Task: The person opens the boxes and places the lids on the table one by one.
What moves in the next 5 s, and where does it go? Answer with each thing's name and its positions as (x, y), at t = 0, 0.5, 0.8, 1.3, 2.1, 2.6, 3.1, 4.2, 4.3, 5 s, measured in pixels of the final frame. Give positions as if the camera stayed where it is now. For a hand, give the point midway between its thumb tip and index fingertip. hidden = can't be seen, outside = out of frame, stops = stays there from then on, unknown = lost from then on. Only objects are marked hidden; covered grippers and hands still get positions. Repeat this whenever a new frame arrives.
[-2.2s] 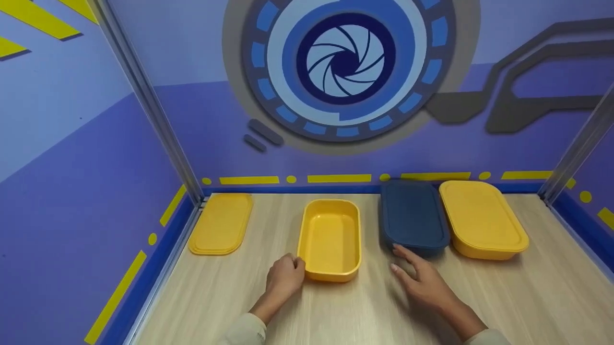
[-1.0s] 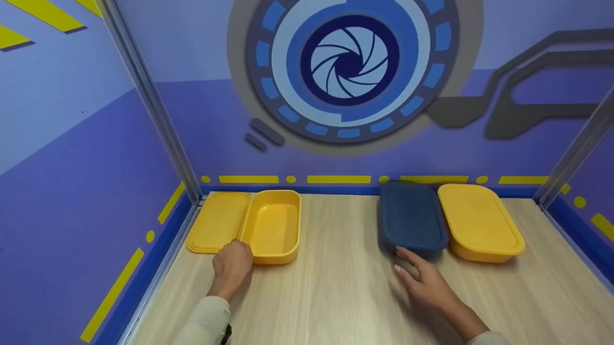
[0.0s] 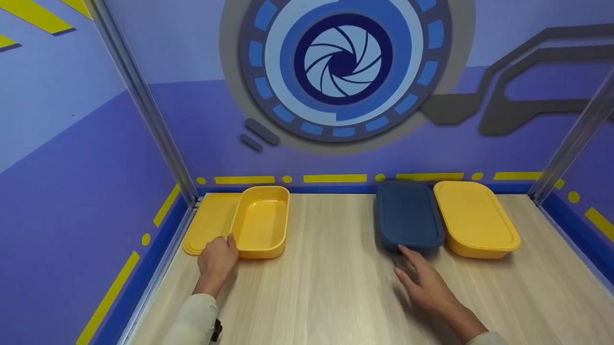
dark blue lidded box: (409, 217) (409, 217) (409, 216) (409, 217) (405, 238) (402, 250) stops
left hand: (234, 247) (258, 246) (296, 268) (303, 276) (302, 279) (303, 281) (306, 282) (319, 285) (322, 285) (369, 278)
right hand: (399, 259) (405, 251) (416, 237) (414, 237) (411, 262) (410, 282) (418, 276) (422, 279) stops

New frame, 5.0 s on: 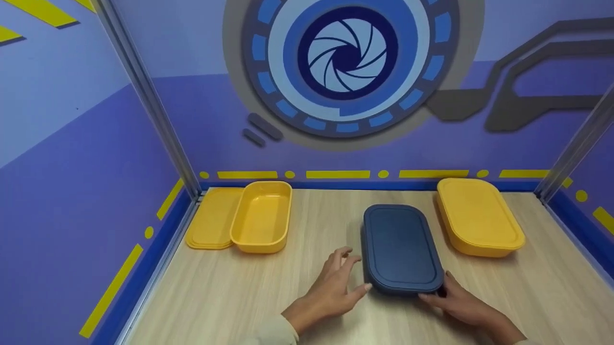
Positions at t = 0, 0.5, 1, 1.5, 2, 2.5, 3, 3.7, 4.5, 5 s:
left hand: (370, 274) (405, 286) (419, 283) (426, 278) (430, 281) (431, 279) (423, 279) stops

